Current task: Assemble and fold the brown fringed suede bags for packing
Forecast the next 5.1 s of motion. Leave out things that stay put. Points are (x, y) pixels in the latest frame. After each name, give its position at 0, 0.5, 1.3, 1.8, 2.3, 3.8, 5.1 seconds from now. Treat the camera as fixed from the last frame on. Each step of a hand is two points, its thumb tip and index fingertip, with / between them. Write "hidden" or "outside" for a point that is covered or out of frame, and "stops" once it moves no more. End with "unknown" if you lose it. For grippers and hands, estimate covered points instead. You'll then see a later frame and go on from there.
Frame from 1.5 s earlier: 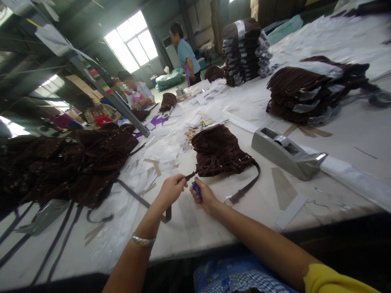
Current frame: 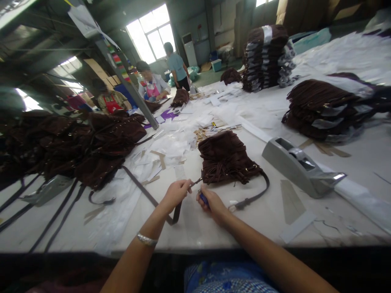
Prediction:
brown fringed suede bag with strap: (225, 158) (222, 159) (220, 160) (220, 161) (220, 161) (217, 166) (219, 165)
small blue lighter: (203, 199) (211, 202) (208, 194) (208, 191) (208, 192) (207, 202) (275, 201)
left hand: (193, 180)/(194, 189) (198, 190)/(201, 189) (192, 191)/(198, 178) (190, 193)/(200, 180) (191, 192)/(200, 180) (189, 189)/(191, 185) (258, 193)/(266, 192)
right hand: (201, 183)/(198, 199) (206, 187)/(205, 201) (205, 179)/(203, 196) (205, 183)/(205, 192) (205, 180)/(204, 193) (203, 200)/(199, 205) (266, 199)/(261, 196)

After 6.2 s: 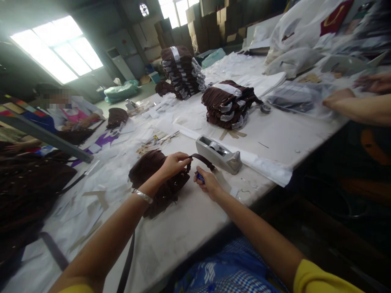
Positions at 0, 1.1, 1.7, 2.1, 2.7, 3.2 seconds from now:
left hand: (193, 159)/(193, 160) (195, 164)/(196, 164) (192, 162)/(193, 163) (193, 164)/(194, 164) (180, 160)/(183, 164) (173, 195)/(181, 192)
right hand: (197, 165)/(195, 180) (195, 168)/(194, 176) (195, 165)/(194, 179) (195, 170)/(194, 179) (194, 170)/(193, 183) (201, 204)/(206, 215)

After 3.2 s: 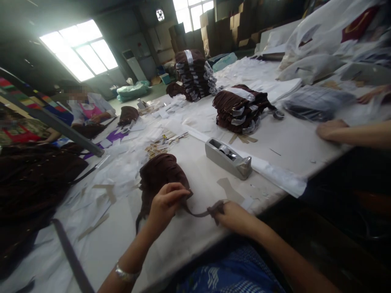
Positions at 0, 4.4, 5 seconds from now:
brown fringed suede bag with strap: (161, 179) (169, 187) (145, 180)
left hand: (181, 195)/(190, 193) (24, 273)/(28, 268) (127, 245)/(134, 231)
right hand: (209, 207)/(213, 219) (195, 217)/(194, 214) (146, 219)/(129, 223)

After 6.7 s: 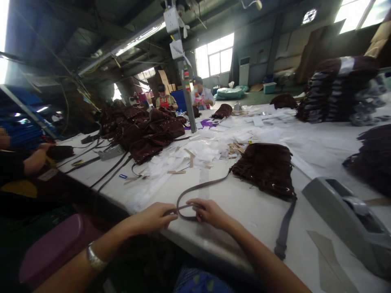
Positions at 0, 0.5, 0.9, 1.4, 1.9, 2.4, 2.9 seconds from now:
brown fringed suede bag with strap: (266, 168) (260, 169) (256, 166) (255, 162) (259, 163) (262, 165) (267, 167)
translucent wrapping scrap: hidden hidden hidden hidden (206, 161) (210, 182) hidden
left hand: (179, 214)/(178, 218) (178, 227)/(175, 231) (156, 179)/(158, 179) (161, 163)/(159, 162) (201, 164)/(204, 166) (206, 175)/(210, 174) (197, 175)/(197, 172)
right hand: (194, 207)/(187, 203) (185, 229)/(175, 212) (194, 203)/(194, 210) (193, 204)/(195, 214) (193, 208)/(191, 212) (213, 180)/(216, 178) (219, 177)/(216, 184)

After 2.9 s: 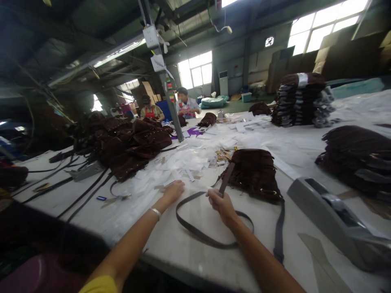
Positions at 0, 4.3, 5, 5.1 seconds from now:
brown fringed suede bag with strap: (253, 173) (257, 167) (246, 170) (246, 169)
left hand: (186, 187)/(186, 184) (271, 180)/(279, 176) (187, 157)/(187, 159) (192, 155)/(191, 157)
right hand: (209, 189)/(206, 196) (205, 192)/(198, 196) stops

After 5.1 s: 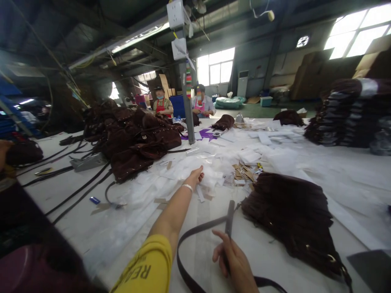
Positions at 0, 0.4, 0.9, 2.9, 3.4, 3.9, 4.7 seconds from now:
brown fringed suede bag with strap: (292, 216) (295, 217) (305, 227) hidden hidden (330, 280) (318, 276)
white tissue paper piece: (208, 167) (211, 164) (227, 205) hidden hidden outside outside
left hand: (204, 166)/(203, 168) (209, 160)/(210, 164) (236, 216)/(235, 215) unknown
right hand: (224, 234)/(213, 233) (229, 233)/(220, 228) (239, 238)/(246, 214) unknown

